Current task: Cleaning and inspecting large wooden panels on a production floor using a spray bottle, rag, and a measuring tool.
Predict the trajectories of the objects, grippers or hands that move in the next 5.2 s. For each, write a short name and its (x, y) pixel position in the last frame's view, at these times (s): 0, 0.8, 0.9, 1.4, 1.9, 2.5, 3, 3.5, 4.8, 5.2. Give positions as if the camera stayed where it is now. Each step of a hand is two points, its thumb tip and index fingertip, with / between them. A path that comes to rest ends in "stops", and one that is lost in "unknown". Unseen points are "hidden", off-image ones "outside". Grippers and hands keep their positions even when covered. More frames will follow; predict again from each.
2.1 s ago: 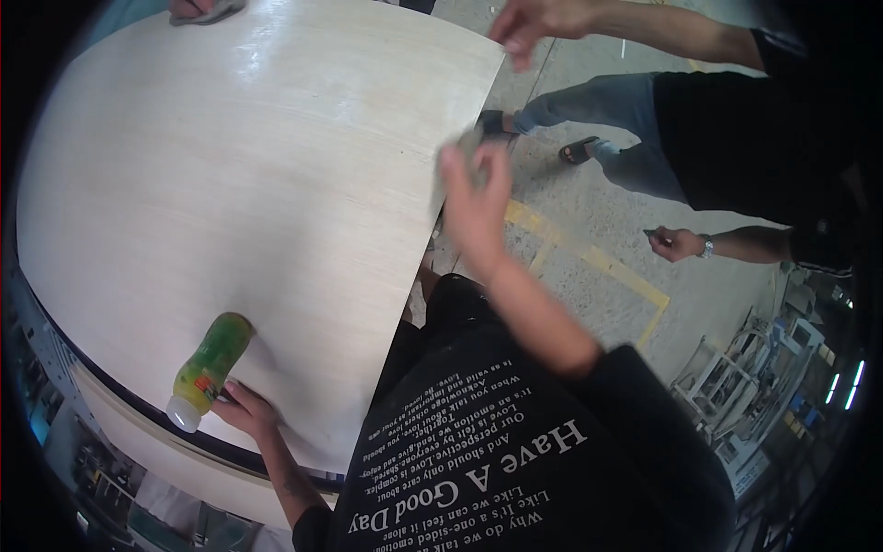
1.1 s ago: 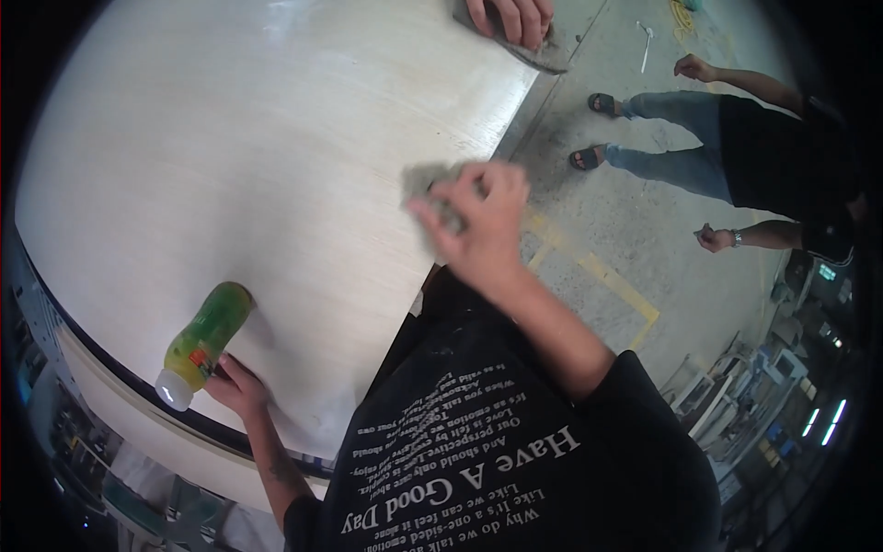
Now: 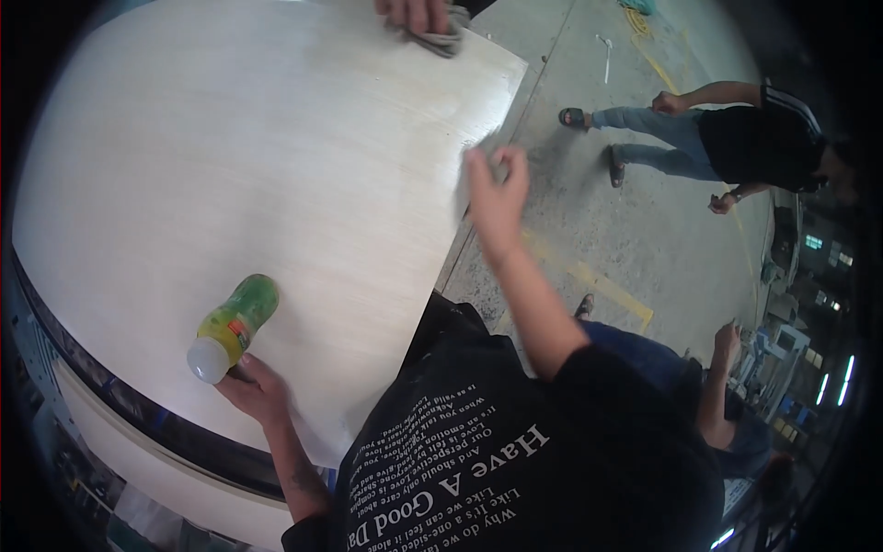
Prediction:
small grey rag: (488, 159) (525, 102) (497, 108) (462, 174) (502, 78) (511, 187) (529, 216) (512, 187) (468, 116) (456, 162)
left hand: (244, 357)/(209, 348) (232, 368)/(203, 365) (230, 371)/(209, 368) (231, 379)/(208, 369) (230, 375)/(219, 366) (394, 340)/(389, 334) (443, 188)/(451, 165) (441, 174)/(439, 165) (417, 189)/(412, 180) (417, 184)/(415, 174)
right hand: (471, 153)/(492, 161) (489, 112)/(526, 94) (444, 147)/(464, 128) (438, 207)/(448, 205) (494, 75)/(497, 83) (492, 201)/(507, 192) (516, 220)/(526, 217) (503, 183)/(512, 168) (446, 121)/(470, 118) (442, 169)/(461, 160)

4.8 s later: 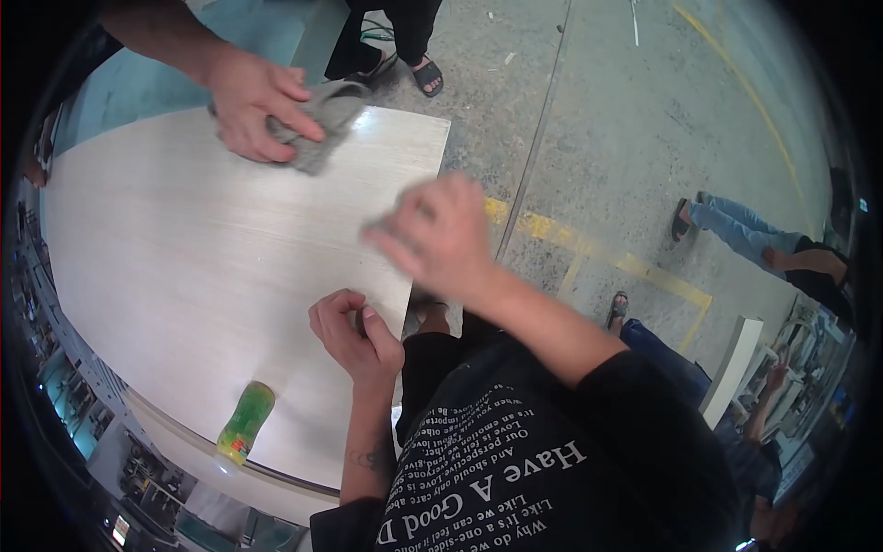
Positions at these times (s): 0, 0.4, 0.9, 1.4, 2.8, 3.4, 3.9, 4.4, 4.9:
small grey rag: (400, 224) (398, 278) (581, 231) (536, 228) (558, 141) (450, 147) (354, 218) (436, 220) hidden
left hand: (367, 311)/(361, 303) (365, 308)/(361, 298) (464, 212)/(422, 159) (448, 244)/(407, 195) (433, 163)/(424, 155) (491, 189)/(463, 173) (476, 170)/(440, 172) (459, 267)/(444, 273) (439, 284)/(405, 294)
right hand: (373, 239)/(401, 227) (386, 289)/(404, 277) (561, 214)/(581, 222) (513, 212)/(532, 212) (534, 122)/(543, 126) (421, 120)/(427, 120) (361, 197)/(336, 196) (458, 225)/(430, 224) (441, 288)/(402, 293)

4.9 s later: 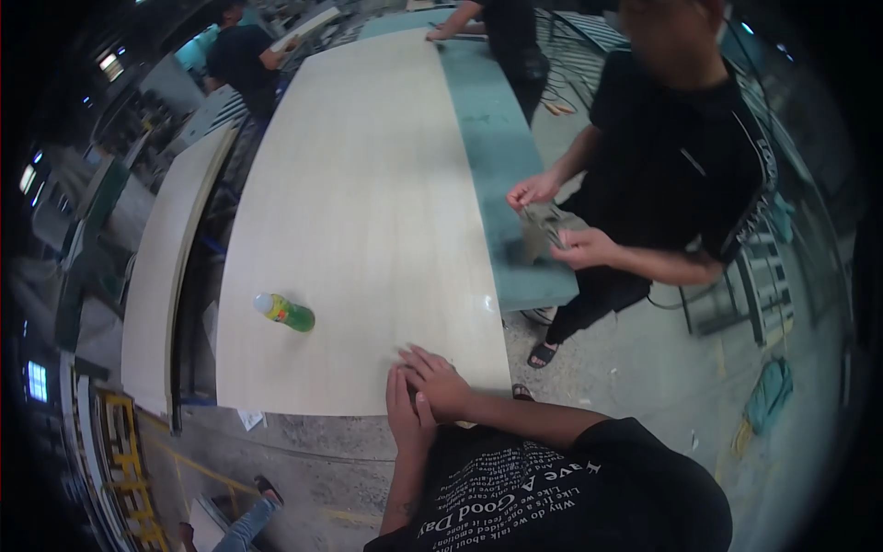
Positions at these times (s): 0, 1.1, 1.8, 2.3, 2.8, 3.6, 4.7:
small grey rag: hidden (372, 350) (346, 343) (241, 356) (233, 354) stops
left hand: (424, 392)/(407, 370) (408, 366)/(376, 340) (300, 431)/(327, 433) (201, 417)/(209, 420) (184, 417)/(184, 417) (179, 428)/(179, 427) (357, 472)/(362, 468)
right hand: (414, 397)/(403, 369) (514, 312)/(512, 307) (356, 366)/(347, 335) (242, 367)/(248, 348) (184, 376)/(188, 366) (180, 426)/(192, 418) (354, 494)/(361, 491)

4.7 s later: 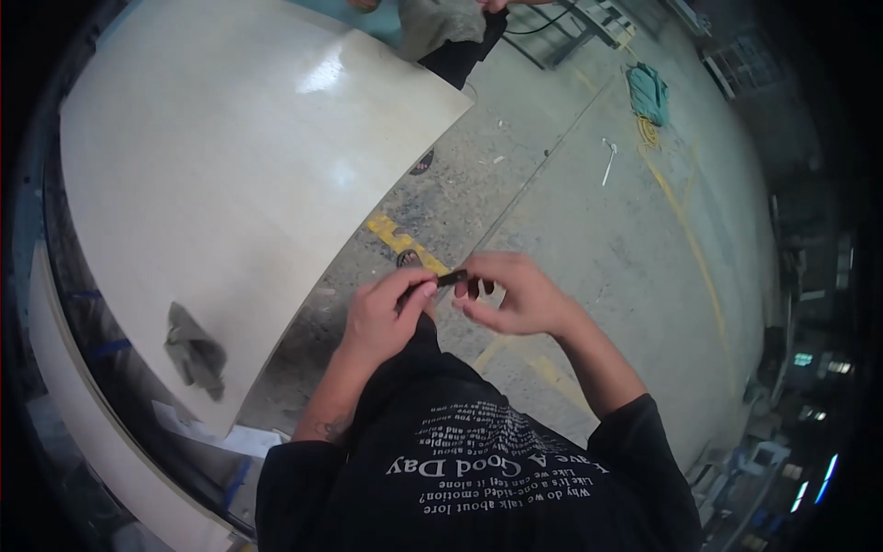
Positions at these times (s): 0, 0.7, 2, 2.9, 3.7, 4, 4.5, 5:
thin metal scraper blade: (450, 279) (437, 102) (438, 110) (450, 121) (456, 126) (435, 110) (432, 108) (440, 112)
left hand: (430, 284)/(430, 275) (430, 110)/(414, 126) (431, 120)/(418, 135) (442, 132)/(430, 148) (449, 134)/(437, 151) (428, 120)/(416, 139) (425, 119)/(411, 134) (433, 120)/(419, 135)
right hand: (459, 303)/(460, 291) (450, 100)/(462, 100) (450, 105)/(464, 103) (460, 116)/(473, 115) (465, 120)/(480, 118) (446, 103)/(461, 102) stops

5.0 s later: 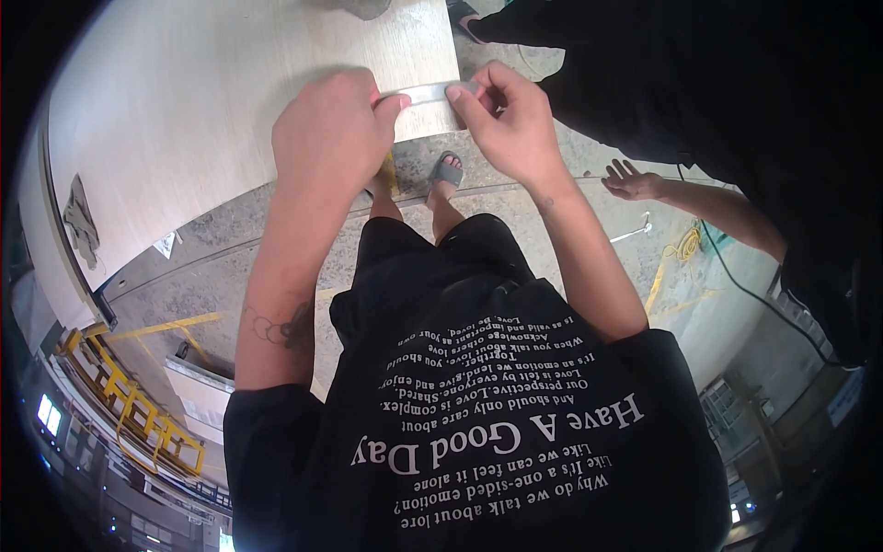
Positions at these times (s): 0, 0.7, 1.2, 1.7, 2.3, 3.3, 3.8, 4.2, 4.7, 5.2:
thin metal scraper blade: (426, 94) (430, 121) (440, 183) (366, 262) (471, 268) (458, 248) (494, 248) (466, 245) (391, 235) (336, 278)
left hand: (401, 102)/(365, 111) (406, 130)/(372, 140) (423, 207)/(391, 216) (346, 289)/(332, 304) (450, 283)/(422, 280) (439, 268)/(417, 280) (474, 267)/(450, 269) (447, 263)/(427, 270) (378, 260)/(361, 275) (334, 288)/(334, 289)
right hand: (453, 92)/(476, 104) (455, 117)/(479, 130) (477, 174)/(489, 172) (478, 180)/(463, 105) (498, 255)/(506, 247) (527, 243)/(523, 227) (534, 250)/(527, 230) (541, 238)/(534, 217) (515, 243)/(501, 209) (506, 205)/(505, 187)

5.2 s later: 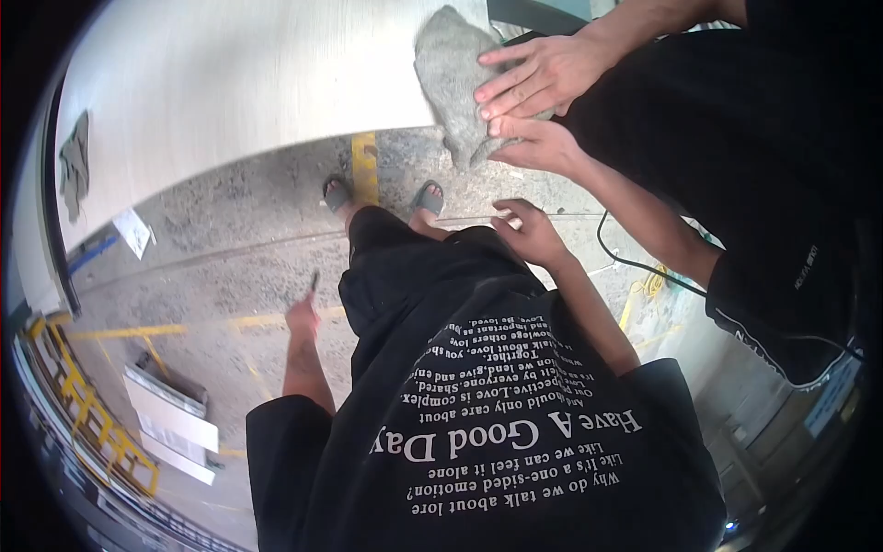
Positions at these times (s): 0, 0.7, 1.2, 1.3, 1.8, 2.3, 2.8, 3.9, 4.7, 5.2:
thin metal scraper blade: (313, 286) (257, 198) (267, 257) (264, 257) (267, 231) (293, 220) (343, 190) (365, 77) (361, 107) (350, 80)
left hand: (310, 295)/(310, 296) (247, 204)/(244, 218) (258, 259)/(253, 275) (254, 261)/(249, 277) (257, 236)/(250, 254) (283, 228)/(264, 233) (312, 191)/(289, 194) (340, 72)/(308, 79) (332, 107)/(310, 113) (324, 85)/(299, 95)
right hand: (498, 221)/(498, 206) (485, 225)/(488, 224) (480, 239)/(480, 242) (477, 238)/(477, 241) (474, 232)/(475, 234) (427, 210)/(429, 197) (368, 195)/(376, 197) (393, 83)/(416, 96) (390, 107)/(417, 117) (381, 78)/(407, 86)

